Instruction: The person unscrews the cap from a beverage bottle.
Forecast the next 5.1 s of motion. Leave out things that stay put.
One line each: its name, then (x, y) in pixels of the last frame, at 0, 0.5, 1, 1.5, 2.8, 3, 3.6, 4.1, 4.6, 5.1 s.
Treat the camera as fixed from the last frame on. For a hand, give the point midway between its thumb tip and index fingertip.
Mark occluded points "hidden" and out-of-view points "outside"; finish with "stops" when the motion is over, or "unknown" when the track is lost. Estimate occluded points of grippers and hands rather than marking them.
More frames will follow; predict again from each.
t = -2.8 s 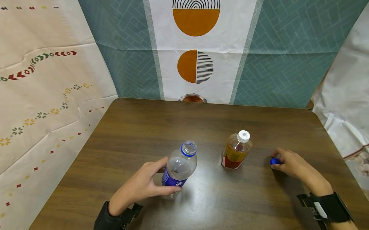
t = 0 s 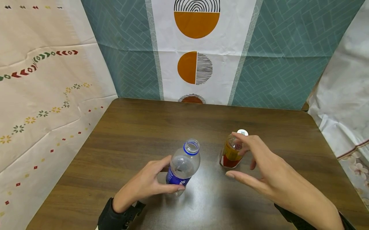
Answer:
clear Pepsi bottle with blue label: (182, 168) (186, 169) (189, 172) (190, 171) (209, 168) (216, 167) (244, 171) (273, 170) (291, 162) (298, 150)
left hand: (182, 174) (184, 176) (188, 180) (190, 178) (193, 176) stops
right hand: (229, 156) (205, 161) (195, 167) (191, 166) (208, 160) (216, 159) (246, 170) (279, 165) (300, 161) (308, 147)

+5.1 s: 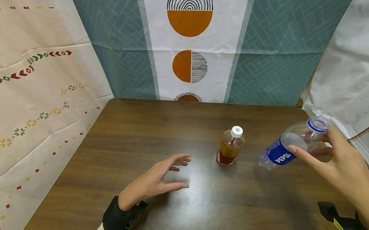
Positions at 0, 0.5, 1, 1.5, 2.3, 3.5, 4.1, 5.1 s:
clear Pepsi bottle with blue label: (291, 145) (289, 133) (283, 126) (278, 125) stops
right hand: (300, 142) (298, 127) (294, 120) (286, 116) (285, 115) (287, 117) (302, 120) (300, 129)

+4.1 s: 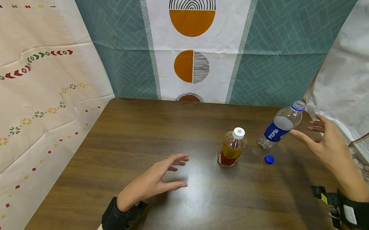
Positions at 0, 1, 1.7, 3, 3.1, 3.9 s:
right hand: (306, 122) (304, 131) (278, 135) (240, 133) (238, 134) (234, 137)

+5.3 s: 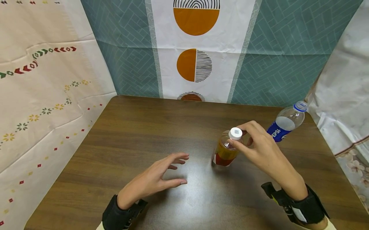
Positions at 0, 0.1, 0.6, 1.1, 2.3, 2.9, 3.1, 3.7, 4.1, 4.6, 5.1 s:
bottle with yellow and red label: (226, 149) (225, 150) (220, 152) (211, 156) (194, 163) (189, 163) (188, 163) (186, 164) stops
white bottle cap: (236, 133) (234, 134) (229, 136) (219, 140) (199, 147) (196, 148) (195, 148) (193, 149) (193, 148) (195, 148) (196, 149)
right hand: (231, 138) (230, 138) (224, 142) (215, 146) (195, 153) (191, 154) (190, 154) (188, 155) (189, 155) stops

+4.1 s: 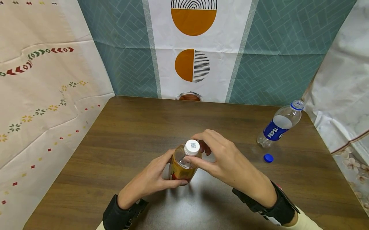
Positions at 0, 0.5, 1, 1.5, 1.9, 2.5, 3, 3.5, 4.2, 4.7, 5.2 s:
bottle with yellow and red label: (184, 164) (185, 164) (185, 165) (187, 167) (187, 167) (186, 169) (187, 172) (188, 174) (189, 175) (188, 173) (187, 168)
white bottle cap: (192, 147) (193, 146) (195, 148) (197, 150) (199, 150) (197, 153) (199, 157) (200, 160) (201, 161) (201, 159) (198, 153)
left hand: (183, 167) (184, 167) (184, 169) (185, 170) (186, 171) (185, 172) (185, 176) (186, 177) (186, 179) (185, 177) (185, 172)
right hand: (188, 153) (189, 150) (190, 152) (192, 154) (194, 155) (193, 157) (195, 161) (196, 162) (199, 165) (196, 163) (199, 149)

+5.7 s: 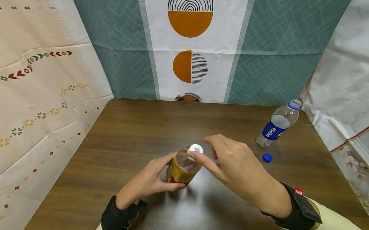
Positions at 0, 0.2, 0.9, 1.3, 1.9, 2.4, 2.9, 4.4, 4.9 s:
bottle with yellow and red label: (184, 167) (185, 167) (185, 167) (185, 167) (185, 168) (186, 171) (187, 173) (189, 176) (188, 171)
white bottle cap: (195, 151) (197, 151) (197, 151) (198, 150) (197, 152) (198, 153) (199, 157) (200, 161) (197, 156)
left hand: (182, 171) (183, 170) (183, 170) (184, 170) (184, 171) (184, 174) (185, 176) (187, 181) (186, 174)
right hand: (196, 150) (194, 154) (193, 155) (194, 154) (193, 155) (194, 158) (194, 160) (193, 165) (200, 147)

